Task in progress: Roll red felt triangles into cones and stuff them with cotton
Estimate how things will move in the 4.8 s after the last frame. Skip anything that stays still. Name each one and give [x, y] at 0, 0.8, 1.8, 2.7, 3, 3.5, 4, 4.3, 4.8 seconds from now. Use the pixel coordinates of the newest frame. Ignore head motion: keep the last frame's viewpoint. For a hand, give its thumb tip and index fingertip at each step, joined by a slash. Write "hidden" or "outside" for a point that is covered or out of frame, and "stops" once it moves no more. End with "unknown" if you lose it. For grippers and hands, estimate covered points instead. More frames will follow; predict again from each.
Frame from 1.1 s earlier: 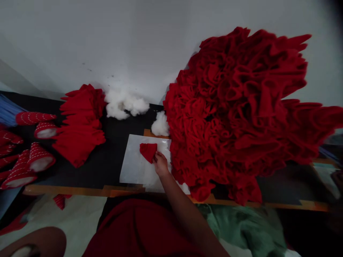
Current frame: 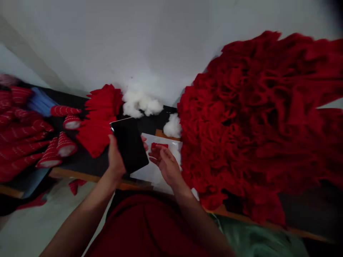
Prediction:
red felt cone: [159, 148] [159, 148] [159, 148] [159, 148] [159, 148] [159, 148] [161, 156] [145, 161] [122, 158]
black smartphone: hidden [131, 153] [174, 188] [235, 227] [234, 215] [226, 195] hidden hidden hidden
right hand: [161, 151]/[158, 148] [131, 166]/[145, 151] [161, 206]/[186, 193] [219, 234]/[248, 228] [222, 222]/[244, 215] [218, 196]/[229, 186] [169, 174]/[178, 162] [150, 159]/[150, 156] [121, 161]/[123, 154]

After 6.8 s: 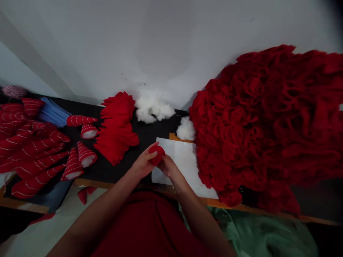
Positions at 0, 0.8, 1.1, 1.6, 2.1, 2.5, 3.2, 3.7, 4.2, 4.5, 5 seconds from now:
red felt cone: [157, 154] [158, 158] [163, 171] [162, 156] [170, 154] [163, 159] [161, 142] [166, 151] [164, 156] [164, 156] [165, 152]
white cotton wad: [186, 129] [186, 129] [186, 129] [186, 129] [186, 129] [186, 129] [186, 129] [181, 132] [178, 131] [179, 133] [171, 133]
left hand: [158, 151]/[158, 142] [163, 166]/[160, 145] [163, 182]/[169, 159] [161, 156]/[160, 143] [155, 161]/[157, 146] [158, 155]/[163, 151] [155, 149]/[161, 144] [159, 157]/[164, 153] [174, 133]/[176, 131] [173, 134]/[176, 135] [165, 151]/[166, 140]
right hand: [157, 153]/[157, 153] [159, 155]/[157, 153] [156, 161]/[153, 156] [171, 152]/[168, 148] [189, 140]/[187, 140] [167, 160]/[172, 149] [171, 148]/[169, 146] [180, 118]/[179, 118] [175, 129]/[173, 126] [175, 131]/[175, 131] [185, 153]/[187, 150]

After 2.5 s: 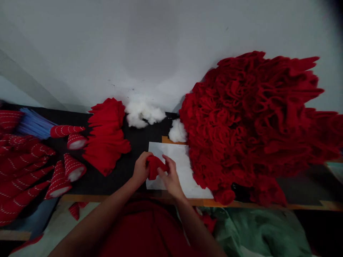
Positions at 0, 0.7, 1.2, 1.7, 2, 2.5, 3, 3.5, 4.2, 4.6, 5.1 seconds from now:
red felt cone: [155, 166] [153, 148] [158, 156] [156, 163] [156, 163] [158, 158] [158, 160] [162, 165] [166, 162] [157, 159] [158, 162]
white cotton wad: [178, 131] [178, 131] [173, 135] [169, 135] [170, 137] [163, 137] stops
small white cotton tuft: hidden hidden hidden hidden hidden [175, 156] [162, 177] [164, 165] hidden hidden hidden
left hand: [150, 162]/[154, 158] [147, 156]/[152, 150] [152, 164]/[157, 159] [165, 138]/[167, 135] [164, 139]/[168, 139] [157, 157]/[158, 145] [157, 167]/[159, 165] [162, 166]/[161, 165] [157, 154]/[160, 155] [153, 146]/[157, 146] [156, 150]/[157, 147]
right hand: [159, 167]/[164, 155] [164, 153]/[161, 151] [171, 122]/[169, 121] [165, 134]/[163, 131] [166, 136]/[165, 136] [177, 157]/[179, 154] [162, 176]/[161, 174] [165, 166]/[163, 166] [166, 156]/[163, 159] [160, 172]/[152, 163] [156, 179]/[148, 171]

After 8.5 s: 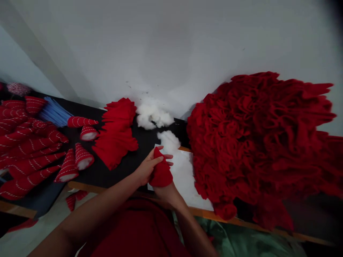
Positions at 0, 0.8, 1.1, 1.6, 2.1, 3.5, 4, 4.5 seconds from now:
red felt cone: [160, 171] [161, 173] [161, 173] [159, 174] [160, 173] [154, 157] stops
white cotton wad: [169, 141] [169, 141] [169, 141] [169, 141] [169, 141] [168, 138] [183, 137] [183, 145]
white cotton clump: hidden hidden hidden hidden hidden hidden [170, 134] [163, 137]
left hand: [165, 157]/[164, 149] [156, 152]/[161, 151] [160, 155]/[162, 152] [156, 150]/[162, 150] [157, 151]/[161, 152] unknown
right hand: [152, 171]/[147, 160] [154, 181]/[151, 170] [154, 175]/[150, 162] [149, 178]/[148, 159] [149, 175]/[149, 159] [169, 137]/[168, 134] [185, 140]/[183, 139] [182, 146]/[181, 144]

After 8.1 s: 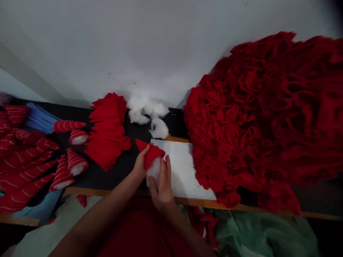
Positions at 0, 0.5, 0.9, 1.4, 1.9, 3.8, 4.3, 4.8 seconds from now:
red felt cone: [151, 152] [158, 157] [158, 156] [157, 153] [159, 161] [155, 163] stops
left hand: [150, 145]/[153, 143] [159, 152]/[160, 147] [153, 150]/[162, 148] [152, 152]/[153, 145] [158, 164]/[158, 151] [145, 149]/[145, 137] [145, 147]/[146, 138] [139, 147]/[147, 142]
right hand: [152, 174]/[160, 157] [155, 168]/[152, 154] [158, 167]/[156, 159] [155, 171]/[156, 158] [157, 164]/[154, 156] [142, 172]/[139, 162] [142, 171]/[138, 160] unknown

